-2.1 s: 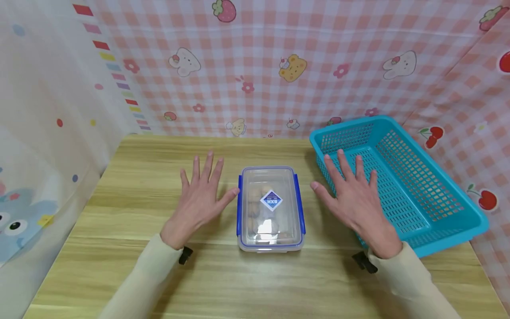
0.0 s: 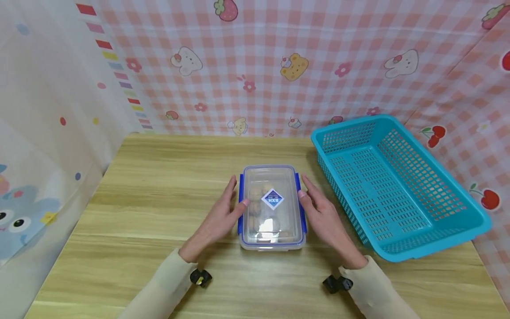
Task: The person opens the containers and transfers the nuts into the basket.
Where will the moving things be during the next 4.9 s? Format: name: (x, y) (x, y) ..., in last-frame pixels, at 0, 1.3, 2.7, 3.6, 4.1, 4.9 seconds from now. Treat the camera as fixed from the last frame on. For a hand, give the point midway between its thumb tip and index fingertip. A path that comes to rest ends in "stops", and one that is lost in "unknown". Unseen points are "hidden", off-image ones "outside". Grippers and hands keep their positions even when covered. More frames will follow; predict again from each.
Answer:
right hand: (298, 181) (297, 185) (302, 187) (302, 189) (297, 189) (279, 199)

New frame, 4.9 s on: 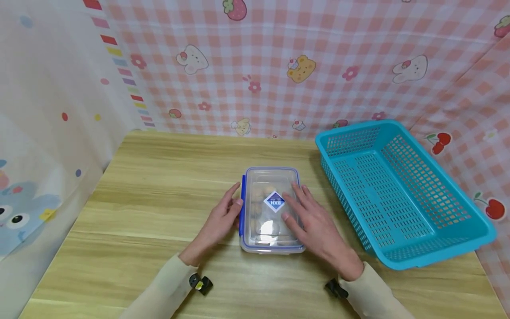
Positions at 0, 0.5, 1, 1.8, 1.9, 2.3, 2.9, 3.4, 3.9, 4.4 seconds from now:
left hand: (239, 189) (242, 187) (242, 187) (237, 186) (237, 185) (237, 187) (237, 187) (244, 194) (247, 198) (247, 199)

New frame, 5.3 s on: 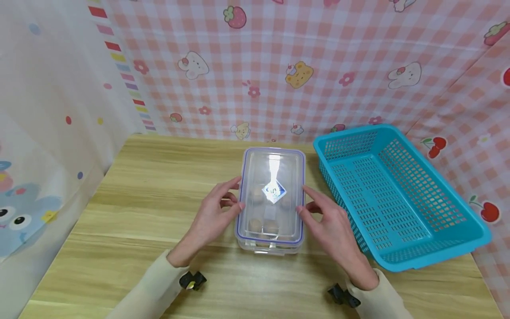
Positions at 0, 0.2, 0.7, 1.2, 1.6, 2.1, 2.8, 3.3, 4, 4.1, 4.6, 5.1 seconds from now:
clear plastic lid with blue seal: (272, 195) (272, 188) (276, 178) (277, 179) (275, 188) (274, 186) (266, 187) (246, 189) (214, 192) (208, 192) (194, 196) (183, 201)
left hand: (242, 190) (240, 184) (241, 177) (244, 182) (243, 184) (239, 182) (231, 183) (212, 182) (182, 184) (178, 184) (167, 188) (157, 191)
right hand: (297, 195) (299, 190) (307, 182) (306, 183) (307, 186) (304, 186) (299, 185) (279, 188) (246, 193) (240, 194) (223, 198) (211, 204)

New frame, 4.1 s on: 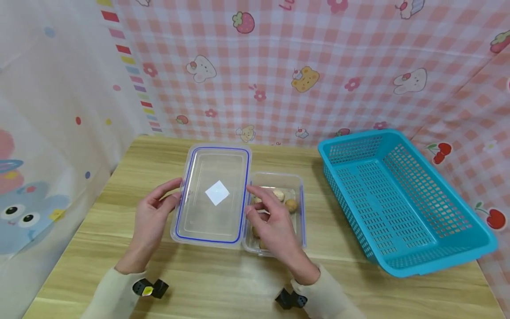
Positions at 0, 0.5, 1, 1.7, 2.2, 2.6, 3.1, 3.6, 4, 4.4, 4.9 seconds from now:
clear plastic lid with blue seal: (214, 194) (199, 198) (188, 202) (182, 207) (185, 211) stops
left hand: (183, 185) (172, 189) (163, 192) (159, 195) (163, 197) (165, 199) (166, 195) (177, 193) (197, 195) (221, 198) (245, 204)
right hand: (245, 196) (228, 200) (216, 206) (209, 210) (209, 213) (209, 215) (206, 218) (222, 214) (247, 208) (268, 200) (270, 199)

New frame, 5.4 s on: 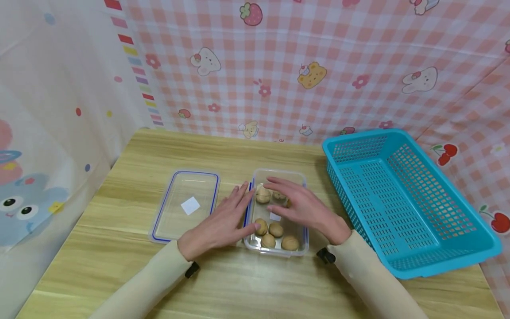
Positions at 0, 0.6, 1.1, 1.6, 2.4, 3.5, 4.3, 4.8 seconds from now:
walnut: (263, 196) (263, 196) (262, 198) (262, 199) (271, 196) (302, 192) (348, 173) (358, 162)
right hand: (263, 195) (258, 196) (257, 196) (258, 196) (267, 194) (299, 193) (342, 173) (352, 161)

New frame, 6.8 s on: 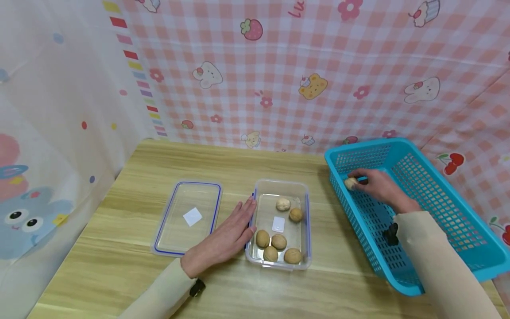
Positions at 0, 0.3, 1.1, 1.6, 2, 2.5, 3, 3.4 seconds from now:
right hand: (343, 179) (344, 180) (361, 171) (371, 173) (367, 184) (346, 196) (319, 207) (301, 212)

